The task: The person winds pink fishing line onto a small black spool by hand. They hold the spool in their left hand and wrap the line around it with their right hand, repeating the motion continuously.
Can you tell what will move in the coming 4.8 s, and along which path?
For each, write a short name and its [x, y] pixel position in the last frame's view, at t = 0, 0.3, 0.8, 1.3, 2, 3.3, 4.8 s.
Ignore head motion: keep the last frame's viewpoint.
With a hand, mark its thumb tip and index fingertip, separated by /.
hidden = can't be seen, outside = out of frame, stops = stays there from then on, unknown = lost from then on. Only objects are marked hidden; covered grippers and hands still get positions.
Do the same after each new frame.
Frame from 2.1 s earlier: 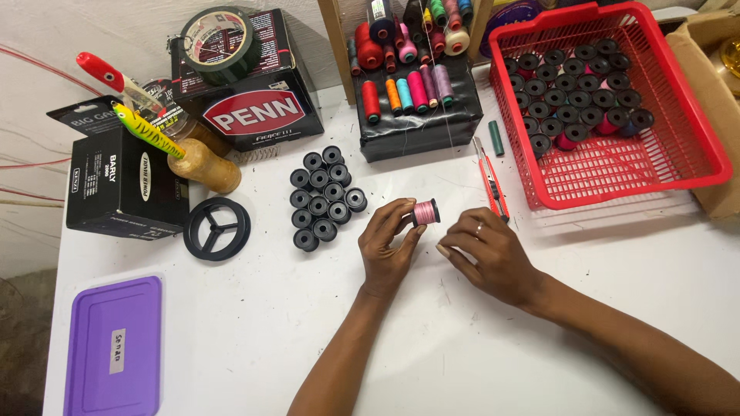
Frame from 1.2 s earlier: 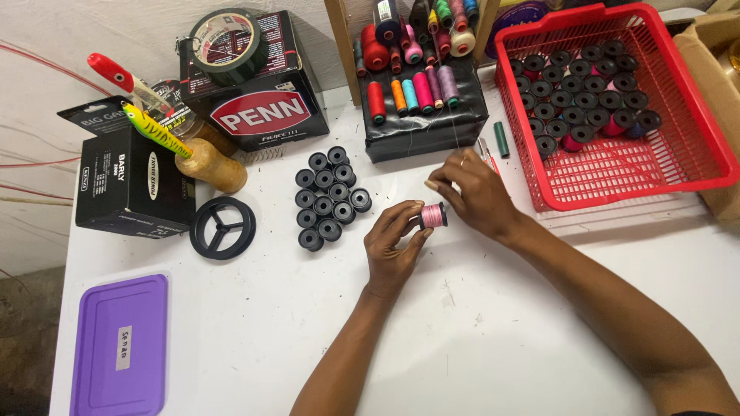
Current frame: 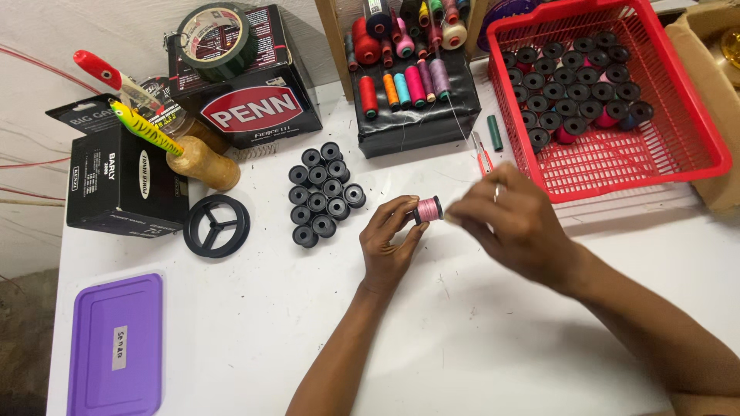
small black spool with pink line: [428, 209] [431, 213] [424, 208] [431, 214] [431, 215] [438, 221] [436, 223]
left hand: [424, 222]/[414, 201] [428, 225]/[418, 204] [422, 220]/[410, 200] [427, 225]/[418, 207] [431, 225]/[422, 212] [440, 234]/[428, 208] [434, 233]/[423, 216]
right hand: [450, 213]/[446, 211] [429, 157]/[429, 157] [437, 222]/[437, 220] [454, 223]/[453, 219] [442, 214]/[441, 216] [439, 232]/[443, 229] [452, 246]/[455, 246]

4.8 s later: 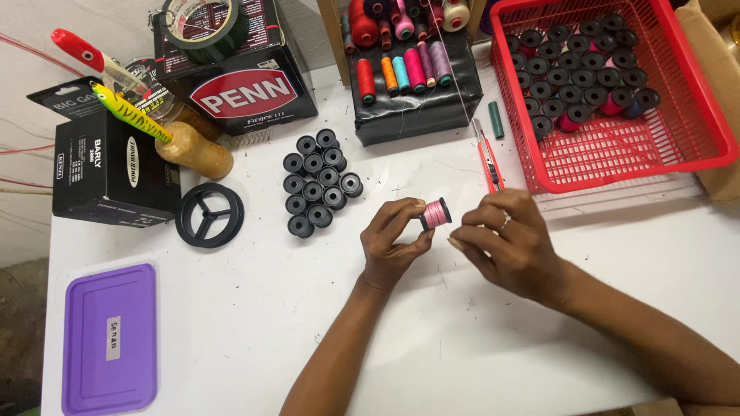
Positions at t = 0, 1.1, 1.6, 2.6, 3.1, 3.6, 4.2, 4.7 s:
left hand: [433, 224]/[422, 206] [426, 218]/[414, 201] [432, 223]/[422, 203] [426, 216]/[414, 194] [431, 220]/[420, 197] [431, 221]/[420, 197] [427, 214]/[416, 192] [436, 224]/[425, 200]
right hand: [451, 238]/[454, 238] [440, 248]/[438, 245] [450, 225]/[451, 223] [438, 243]/[438, 243] [448, 198]/[450, 200] [431, 184]/[430, 184] [448, 245]/[447, 243] [432, 156]/[434, 159]

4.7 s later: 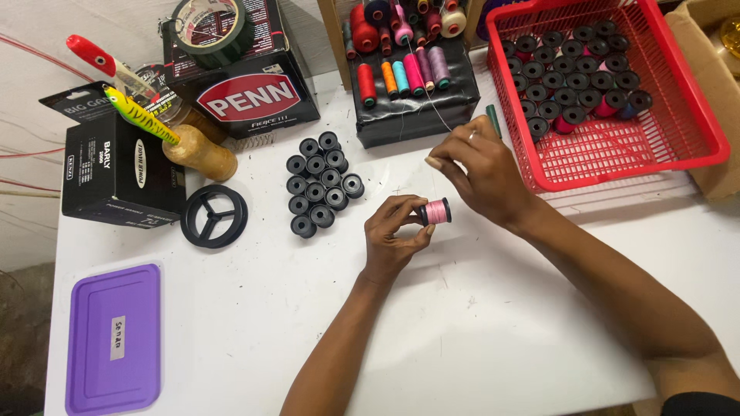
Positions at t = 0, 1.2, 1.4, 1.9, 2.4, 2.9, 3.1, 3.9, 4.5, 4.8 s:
small black spool with pink line: [436, 211] [436, 211] [440, 214] [430, 204] [434, 206] [436, 210] [436, 212] [431, 205] [433, 209] [424, 200]
left hand: [435, 223]/[424, 199] [433, 222]/[424, 198] [438, 225]/[429, 202] [427, 215]/[416, 192] [431, 215]/[422, 194] [435, 220]/[425, 196] [434, 222]/[424, 198] [430, 215]/[419, 193] [430, 218]/[421, 196] [423, 210]/[412, 189]
right hand: [430, 156]/[432, 159] [441, 184]/[443, 186] [431, 162]/[433, 166] [434, 224]/[433, 223] [453, 239]/[453, 239] [435, 165]/[440, 163] [430, 160]/[433, 158] [450, 242]/[452, 240] [421, 176]/[423, 174] [433, 224]/[432, 220]

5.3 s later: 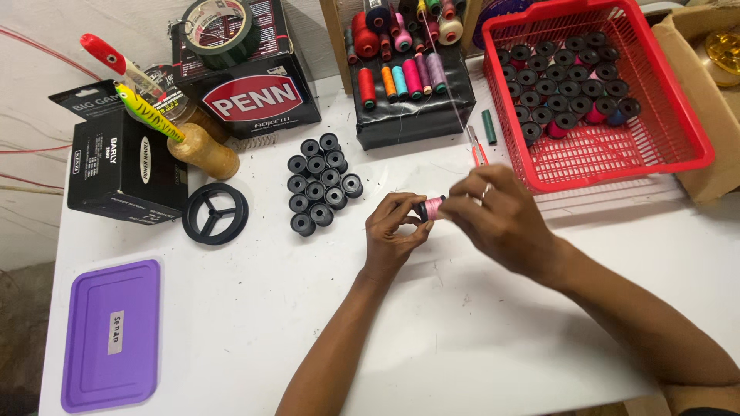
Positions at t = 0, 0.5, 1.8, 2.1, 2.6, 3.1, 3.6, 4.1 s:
small black spool with pink line: [434, 208] [442, 212] [438, 210] [432, 203] [446, 214] [442, 211] [442, 210] [450, 217]
left hand: [432, 219]/[423, 195] [436, 223]/[429, 197] [434, 220]/[427, 200] [427, 215]/[419, 195] [437, 222]/[436, 207] [432, 217]/[434, 209] [432, 217]/[437, 209] [438, 226]/[449, 222]
right hand: [446, 208]/[444, 207] [429, 180]/[430, 180] [432, 184]/[432, 187] [435, 235]/[435, 234] [446, 197]/[449, 196] [438, 201]/[437, 198] [453, 238]/[451, 234] [444, 191]/[442, 198]

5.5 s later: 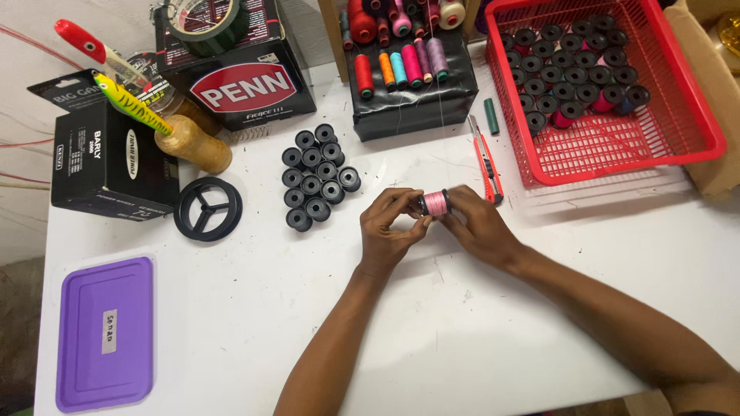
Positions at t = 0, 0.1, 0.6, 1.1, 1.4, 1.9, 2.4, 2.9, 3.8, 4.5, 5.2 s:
right hand: [440, 215]/[434, 212] [441, 230]/[435, 225] [455, 215]/[456, 216] [433, 172]/[434, 172] [433, 216]/[438, 213] [445, 230]/[445, 228] [438, 163]/[440, 161] [431, 194]/[434, 193] [435, 182]/[440, 185] [434, 191]/[430, 188] [442, 222]/[443, 222]

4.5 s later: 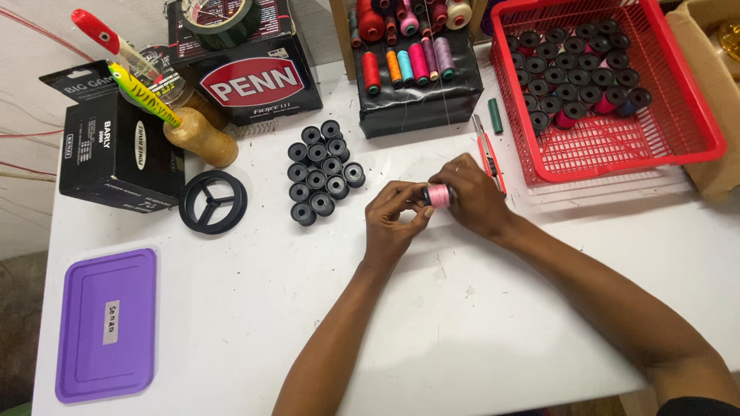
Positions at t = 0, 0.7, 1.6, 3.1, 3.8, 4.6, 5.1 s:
small black spool with pink line: [437, 195] [439, 194] [434, 192] [440, 195] [450, 204] [447, 198] [452, 206]
left hand: [433, 206]/[424, 184] [435, 206]/[424, 183] [429, 204]/[419, 180] [434, 207]/[426, 187] [440, 211]/[440, 194] [436, 206]/[436, 191] [443, 212]/[444, 197]
right hand: [438, 188]/[434, 186] [447, 217]/[447, 216] [436, 204]/[437, 201] [436, 214]/[439, 214] [438, 160]/[441, 161] [449, 237]/[450, 236] [445, 175]/[451, 174]

